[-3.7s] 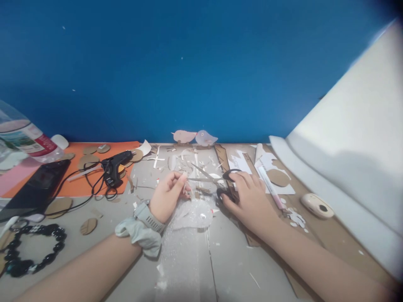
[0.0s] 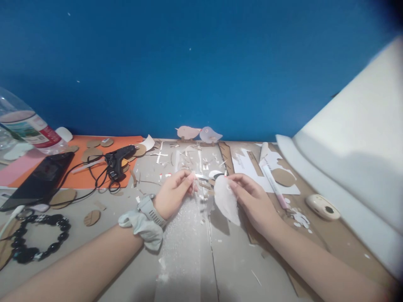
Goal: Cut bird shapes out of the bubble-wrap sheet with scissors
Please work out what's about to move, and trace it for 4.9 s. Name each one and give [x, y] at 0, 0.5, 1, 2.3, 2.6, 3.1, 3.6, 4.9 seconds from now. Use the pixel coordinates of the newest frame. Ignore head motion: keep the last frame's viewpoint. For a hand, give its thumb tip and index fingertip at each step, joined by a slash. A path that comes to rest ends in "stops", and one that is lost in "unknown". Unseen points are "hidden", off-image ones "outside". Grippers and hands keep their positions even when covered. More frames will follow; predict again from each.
translucent bubble-wrap bird cutout: [225, 199] [222, 201] [221, 202] [216, 202] [216, 204] [217, 203] [216, 220] [220, 214]
left hand: [196, 173]/[197, 182] [198, 177]/[204, 185] [203, 183]/[209, 187] [204, 183]/[207, 184] [203, 183]/[206, 184] [202, 185]/[205, 184] [208, 200]/[216, 197] [199, 188]/[207, 169]
right hand: [230, 182]/[226, 182] [229, 183]/[226, 183] [229, 186]/[227, 185] [225, 187]/[225, 182] [224, 189]/[223, 181] [225, 195]/[225, 178] [218, 206]/[216, 199] [221, 201]/[221, 203]

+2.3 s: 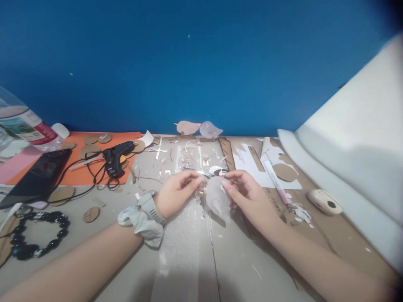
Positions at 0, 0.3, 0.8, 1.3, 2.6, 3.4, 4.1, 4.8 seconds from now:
translucent bubble-wrap bird cutout: [217, 198] [216, 200] [218, 199] [217, 216] [218, 210] [218, 209] [221, 211] [220, 213]
small taped cardboard piece: hidden hidden hidden hidden hidden [209, 183] [213, 193] [212, 196]
left hand: [204, 179]/[207, 180] [203, 179]/[206, 180] [201, 181]/[205, 180] [208, 196]/[217, 193] [199, 184]/[207, 165] [204, 184]/[206, 187] [210, 194]/[213, 198] [209, 196]/[212, 202]
right hand: [225, 183]/[225, 177] [224, 185]/[224, 177] [225, 191]/[226, 174] [218, 202]/[216, 195] [221, 196]/[221, 199] [221, 194]/[221, 197] [221, 193]/[224, 199] [218, 196]/[221, 202]

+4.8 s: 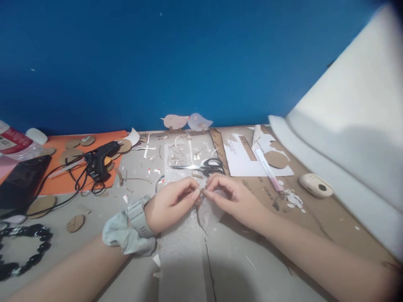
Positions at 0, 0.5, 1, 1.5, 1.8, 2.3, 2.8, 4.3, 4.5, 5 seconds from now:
small taped cardboard piece: [201, 191] [201, 190] [198, 179] [202, 184] [201, 182] [202, 186] stops
left hand: [198, 192]/[202, 198] [197, 186]/[201, 194] [191, 177]/[192, 179] [198, 187]/[202, 181] [196, 183]/[201, 176] [196, 186]/[203, 179] [198, 188]/[206, 180] stops

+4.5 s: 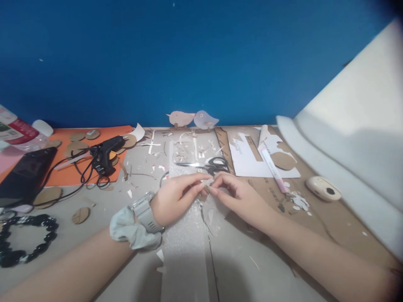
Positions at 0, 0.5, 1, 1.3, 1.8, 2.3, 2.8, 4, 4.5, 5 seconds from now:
left hand: [202, 186]/[212, 176] [201, 186]/[213, 178] [199, 187]/[217, 176] [199, 187]/[213, 169] [200, 187]/[212, 169] [201, 185]/[209, 174] [200, 185]/[210, 175] [203, 186]/[211, 177] [204, 190]/[210, 178] [205, 187]/[206, 186]

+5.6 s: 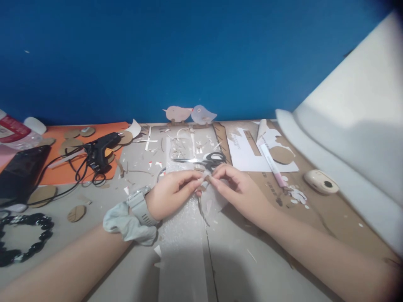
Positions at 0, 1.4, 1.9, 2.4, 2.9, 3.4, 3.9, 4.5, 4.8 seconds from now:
left hand: [201, 182]/[207, 184] [200, 180]/[199, 191] [199, 180]/[199, 191] [199, 181]/[200, 191] [200, 181]/[199, 194] [199, 182]/[198, 194] [198, 179]/[198, 188] [200, 186]/[199, 193] [198, 186]/[198, 194]

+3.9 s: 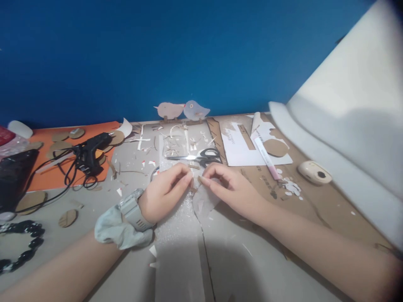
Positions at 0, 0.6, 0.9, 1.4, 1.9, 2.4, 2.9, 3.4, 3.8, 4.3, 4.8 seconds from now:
left hand: [191, 176]/[192, 185] [194, 183]/[193, 190] [192, 183]/[193, 191] [192, 184]/[194, 190] [193, 184]/[196, 189] [193, 181]/[197, 170] [191, 182]/[198, 168] [192, 180]/[197, 165] [192, 181]/[198, 165] [191, 178]/[196, 166] [197, 182]/[196, 191]

